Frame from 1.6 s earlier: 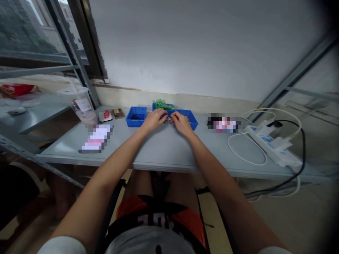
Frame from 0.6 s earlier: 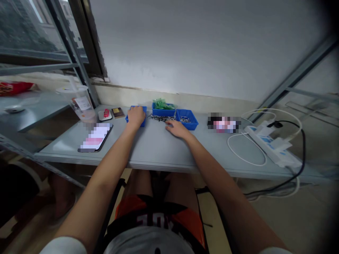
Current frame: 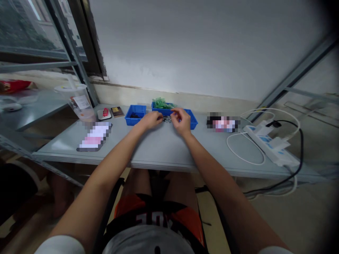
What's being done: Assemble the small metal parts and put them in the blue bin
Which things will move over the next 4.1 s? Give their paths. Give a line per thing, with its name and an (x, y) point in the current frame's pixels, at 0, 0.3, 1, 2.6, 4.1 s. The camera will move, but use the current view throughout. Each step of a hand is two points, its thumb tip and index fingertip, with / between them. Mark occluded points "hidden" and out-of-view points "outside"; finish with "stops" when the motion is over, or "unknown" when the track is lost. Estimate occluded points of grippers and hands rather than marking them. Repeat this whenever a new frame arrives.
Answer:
left hand: (161, 120)/(163, 121) (165, 129)/(167, 125) (167, 129)/(174, 122) (158, 122)/(159, 124) (158, 119)/(162, 119)
right hand: (171, 114)/(170, 111) (187, 106)/(188, 105) (211, 110)/(203, 113) (185, 105)/(185, 109) (170, 112)/(172, 113)

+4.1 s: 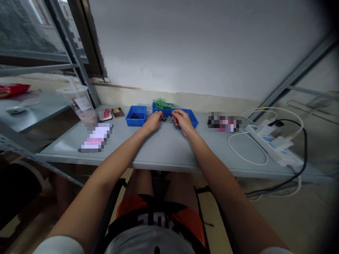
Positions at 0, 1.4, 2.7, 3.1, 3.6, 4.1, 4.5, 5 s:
left hand: (158, 119)/(162, 119) (167, 115)/(166, 117) (165, 115)/(166, 115) (167, 116)/(169, 116) (167, 114)/(169, 114) (168, 113)/(168, 113) (168, 115)/(169, 116) (168, 116)/(168, 115)
right hand: (171, 111)/(172, 113) (171, 112)/(172, 113) (169, 115)/(169, 115) stops

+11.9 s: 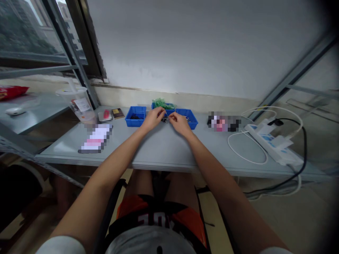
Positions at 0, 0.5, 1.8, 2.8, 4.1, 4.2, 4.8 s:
small black screws: (164, 112) (165, 112) (165, 112) (165, 112) (161, 121) (161, 121) (166, 114)
left hand: (165, 112)/(165, 114) (166, 112)/(163, 118) (166, 112)/(166, 115) (165, 113)/(166, 114) (158, 124)/(162, 125) (157, 124)/(163, 124) (163, 117)/(168, 115)
right hand: (169, 118)/(168, 119) (172, 111)/(171, 114) (173, 111)/(172, 119) (175, 118)/(169, 119) (168, 120)/(166, 120) (168, 120)/(165, 120) (170, 117)/(167, 116)

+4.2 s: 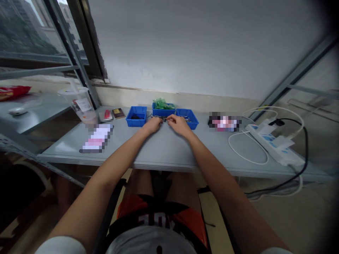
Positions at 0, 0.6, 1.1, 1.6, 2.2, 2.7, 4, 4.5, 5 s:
small black screws: (162, 121) (166, 114) (166, 114) (166, 115) (167, 114) (167, 114) (167, 116) (167, 113) (168, 114)
left hand: (158, 124)/(163, 124) (164, 117)/(168, 115) (166, 116)/(169, 113) (166, 116)/(168, 115) (167, 115)/(169, 115) (167, 115)/(168, 114) (168, 119)/(168, 118) (167, 115)/(168, 114) (169, 115)/(170, 115)
right hand: (168, 121)/(166, 120) (170, 117)/(168, 116) (170, 117)/(169, 117) (171, 116)/(169, 117) (171, 115)/(171, 116) (170, 114)/(169, 117) (171, 116)/(169, 115) (170, 117)/(169, 118) (170, 117)/(168, 118)

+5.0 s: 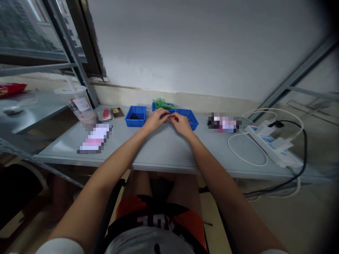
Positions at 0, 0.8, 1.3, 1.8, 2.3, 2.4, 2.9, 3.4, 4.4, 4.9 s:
small black screws: (168, 114) (168, 119) (168, 118) (167, 117) (167, 116) (167, 116) (166, 116) (166, 114) (143, 107) hidden
left hand: (169, 116)/(170, 115) (168, 121)/(168, 121) (167, 121)/(168, 120) (167, 120)/(168, 119) (167, 117)/(168, 117) (167, 116)/(168, 117) (166, 117)/(166, 118) (166, 115)/(167, 114) (146, 107)/(146, 108) (157, 115)/(159, 114)

